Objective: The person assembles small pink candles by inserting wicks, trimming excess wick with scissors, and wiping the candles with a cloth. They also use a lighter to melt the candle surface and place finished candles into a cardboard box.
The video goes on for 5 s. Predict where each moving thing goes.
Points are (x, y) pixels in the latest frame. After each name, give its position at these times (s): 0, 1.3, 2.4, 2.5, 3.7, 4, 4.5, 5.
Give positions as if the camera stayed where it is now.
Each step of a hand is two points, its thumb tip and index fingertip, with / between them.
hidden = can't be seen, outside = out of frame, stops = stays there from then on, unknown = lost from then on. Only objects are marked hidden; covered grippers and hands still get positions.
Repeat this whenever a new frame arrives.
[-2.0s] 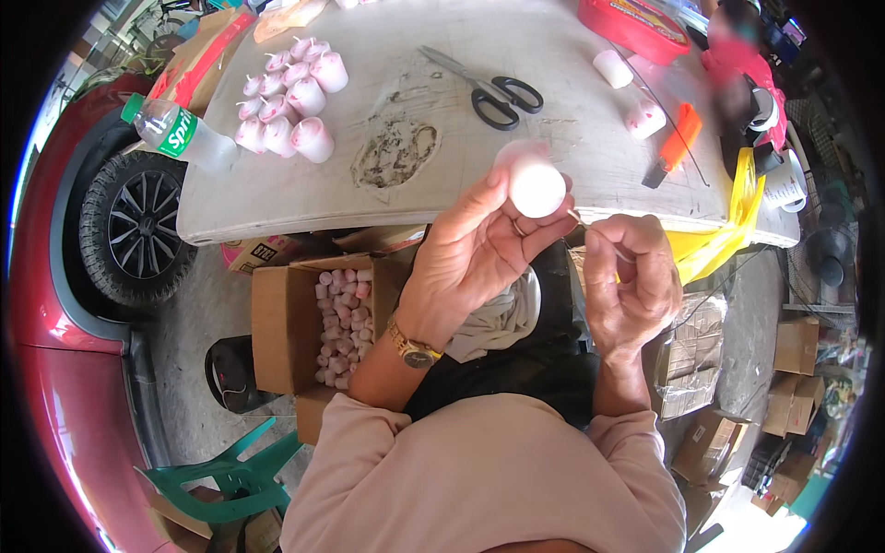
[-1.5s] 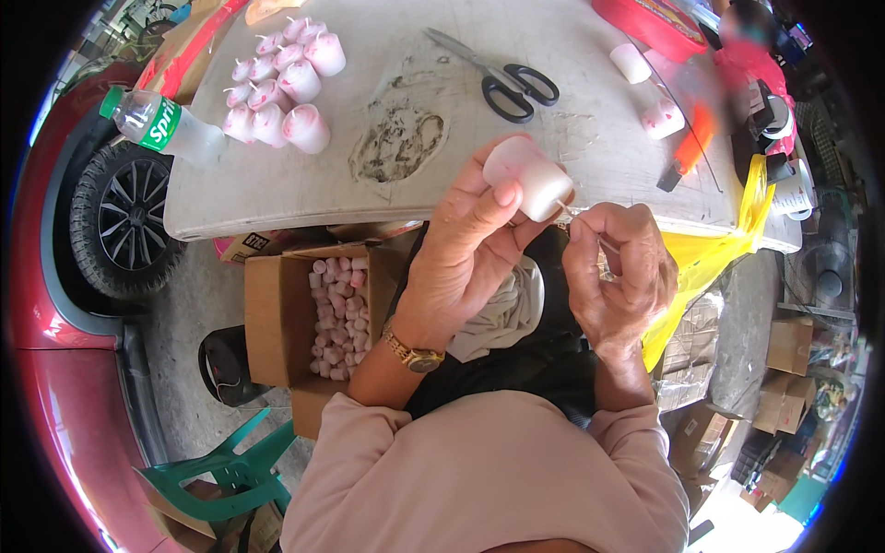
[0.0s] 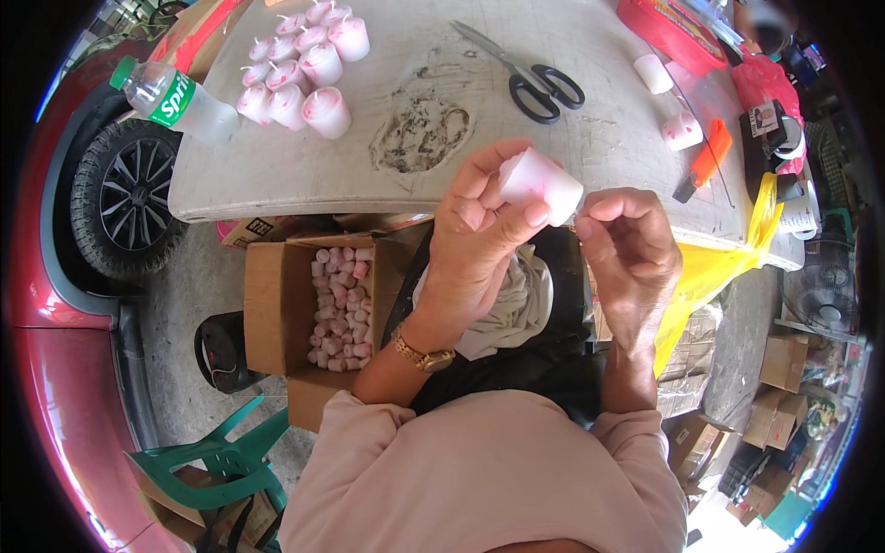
small pink candle: (542, 185) (538, 264) (472, 292) (475, 299) (461, 107) (450, 108) stops
white wick string: (578, 214) hidden hidden hidden (459, 58) (452, 63) stops
left hand: (540, 209)/(523, 140) (549, 292)/(550, 198) (520, 300)/(515, 277) (521, 307)/(516, 280) (481, 107)/(486, 72) outside outside outside
right hand: (577, 223)/(594, 212) (578, 237)/(578, 230) (528, 291)/(521, 302) (530, 294)/(522, 307) (528, 301)/(528, 297) stops

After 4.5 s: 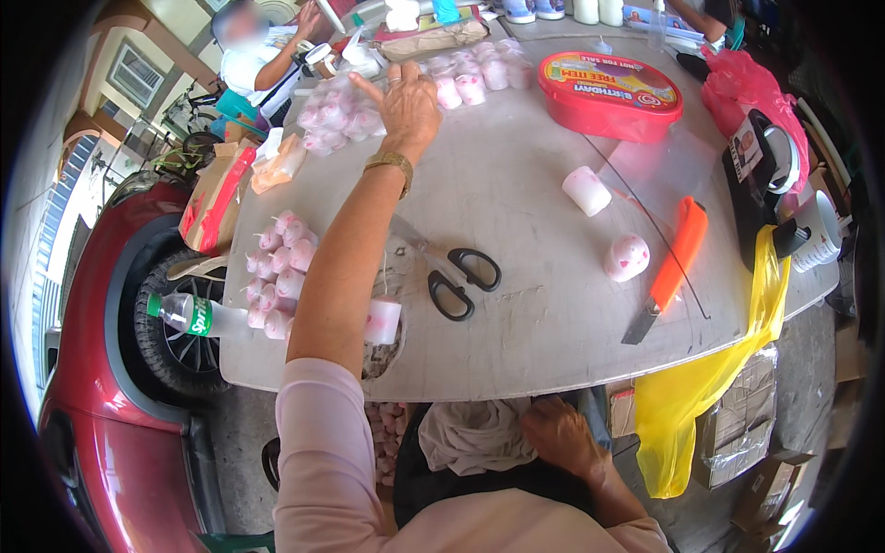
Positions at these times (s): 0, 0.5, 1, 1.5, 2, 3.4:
white cloth: (474, 437) (474, 437) (474, 437) (474, 437) (481, 426) (497, 429)
plastic pack of pink candles: (459, 80) (457, 79) (457, 89) (466, 184) stops
left hand: (421, 95)/(423, 94) (431, 95)/(425, 86) (441, 109)/(437, 107) (442, 299)/(435, 285) (474, 434)/(474, 404) (497, 432)/(475, 395)
right hand: (533, 426)/(533, 428) (528, 427)/(531, 428) (528, 425)/(532, 426) (534, 429)/(534, 424) (507, 426)/(502, 422) (522, 376)/(502, 368)

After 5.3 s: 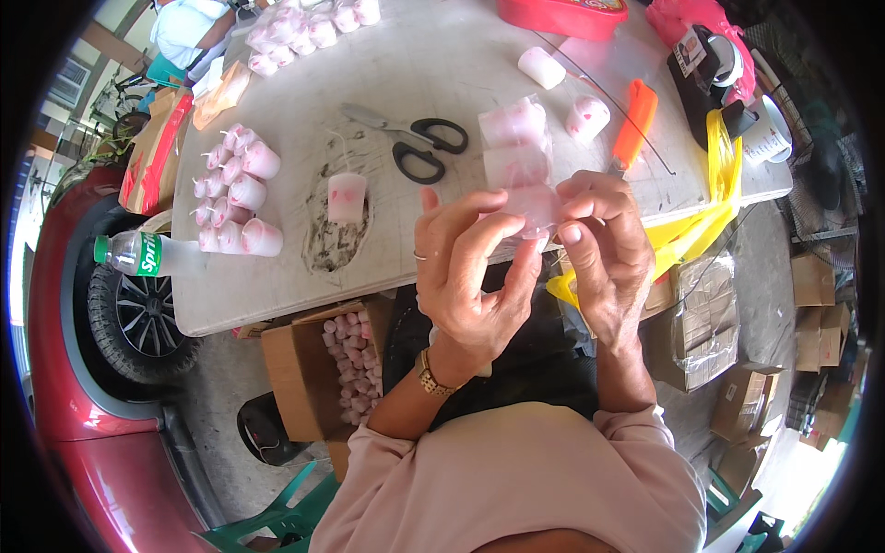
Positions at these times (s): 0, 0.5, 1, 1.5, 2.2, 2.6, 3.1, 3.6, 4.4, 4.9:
plastic pack of pink candles: (520, 163) (520, 154) (519, 154) (518, 155) (523, 157) (521, 168) (524, 156) (500, 157) (436, 59) (411, 5)
left hand: (531, 238)/(517, 220) (521, 224)/(514, 208) (522, 219)/(515, 204) (518, 225)/(528, 195) (515, 217)/(534, 188) (522, 213)/(517, 165) (546, 220)/(514, 134) (483, 237)/(429, 139) (485, 233)/(463, 166) (498, 245)/(502, 208)
right hand: (561, 223)/(568, 206) (545, 219)/(545, 205) (544, 203)/(553, 196) (542, 178)/(573, 178) (531, 118)/(559, 157) (594, 115)/(579, 161) (572, 192)/(577, 188) (514, 226)/(539, 160) (485, 86)/(455, 49) (444, 23)/(426, 3)

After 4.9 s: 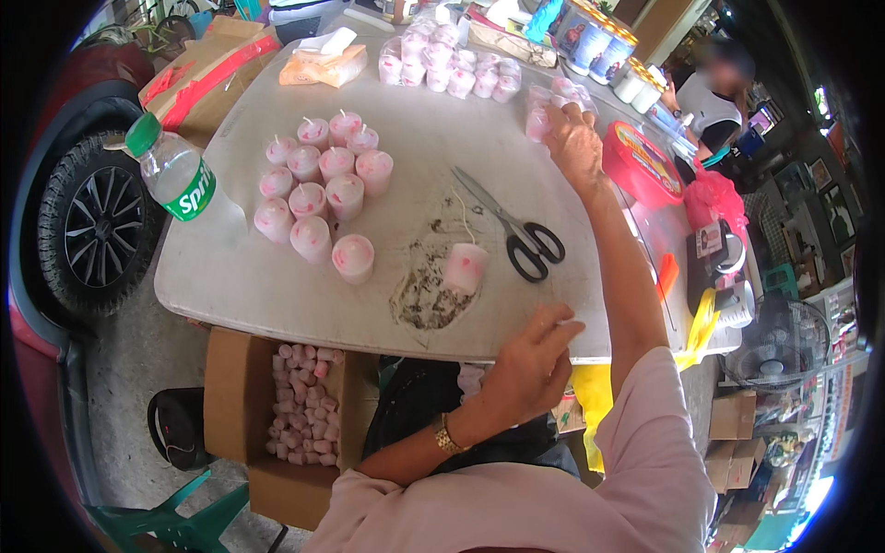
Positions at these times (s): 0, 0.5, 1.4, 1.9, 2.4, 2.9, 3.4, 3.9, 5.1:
small pink candle: (465, 268) (465, 268) (462, 252) (473, 431) hidden hidden hidden (432, 398) (499, 416)
white wick string: (463, 217) (463, 217) (461, 205) (524, 410) hidden hidden hidden (477, 384) (536, 365)
white cloth: (474, 380) (474, 380) (474, 380) (477, 383) (498, 402) (474, 410) (513, 462) (536, 430) (526, 430)
plastic pack of pink candles: (549, 113) (534, 94) (534, 94) (534, 94) (534, 94) (534, 94) hidden hidden hidden
left hand: (561, 352)/(579, 327) (560, 378)/(582, 362) (464, 268)/(466, 227) (468, 435)/(476, 402) (502, 411)/(498, 400) (428, 418)/(462, 393) (491, 474)/(466, 487) (424, 381)/(458, 326) (505, 433)/(498, 394)
right hand: (550, 137)/(548, 111) (561, 108)/(566, 89) (543, 391)/(542, 379) (488, 397)/(483, 382) (525, 405)/(524, 390) (578, 404)/(575, 392) (621, 457)/(596, 444) (532, 416)/(508, 396) (544, 390)/(513, 379)

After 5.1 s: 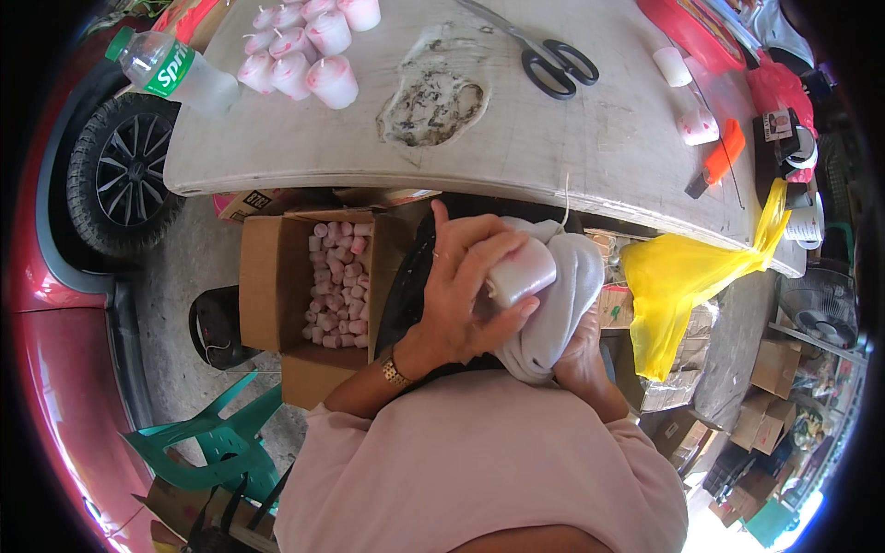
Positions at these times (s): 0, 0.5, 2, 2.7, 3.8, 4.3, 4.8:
small pink candle: (520, 272) (489, 244) (478, 280) (459, 262) (504, 236) (513, 252) (516, 257)
white wick string: (566, 205) (605, 238) hidden hidden hidden hidden hidden
black-handled scissors: (535, 50) (535, 50) (535, 50) (535, 50) (578, 143) (609, 154) (594, 207)
white cloth: (557, 301) (574, 285) (609, 286) (572, 276) (511, 264) stops
left hand: (527, 298)/(517, 239) (537, 249)/(505, 216) (524, 277)/(517, 226) (504, 285)/(485, 211) (530, 237)/(507, 209) (538, 252)/(516, 231) (524, 277)/(519, 236)
right hand: (582, 253)/(545, 233) (607, 267)/(563, 230) (606, 298)/(580, 262) (534, 292)/(532, 265) (505, 172)/(540, 147) (579, 163)/(590, 169) (552, 227)/(569, 212)

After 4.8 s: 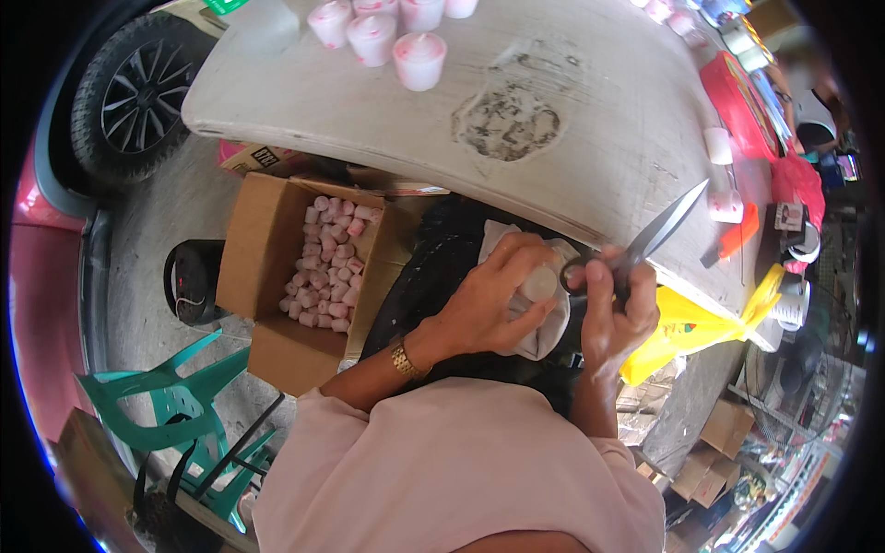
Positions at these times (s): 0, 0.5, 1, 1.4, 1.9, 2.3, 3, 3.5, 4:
small pink candle: (538, 283) (494, 277) (448, 269) (412, 264) (449, 278) (469, 286) (411, 236) (346, 64) (354, 46)
white wick string: hidden hidden hidden hidden (508, 235) (550, 230) (442, 104) hidden hidden
black-handled scissors: (629, 259) (528, 341) (515, 347) (491, 334) (516, 343) (526, 328) (587, 318) (655, 146) (615, 111)
left hand: (541, 304)/(547, 265) (475, 293)/(469, 266) (472, 286)/(470, 262) (405, 235)/(433, 238) (440, 252)/(504, 232) (457, 261)/(535, 251) (429, 253)/(431, 158) (364, 83)/(308, 19) (401, 135)/(368, 65)
right hand: (582, 265)/(601, 256) (552, 374)/(515, 347) (518, 386)/(495, 353) (501, 390)/(485, 333) (515, 393)/(506, 340) (521, 376)/(511, 326) (553, 362)/(569, 299) (658, 183)/(676, 156) (562, 240)/(579, 207)

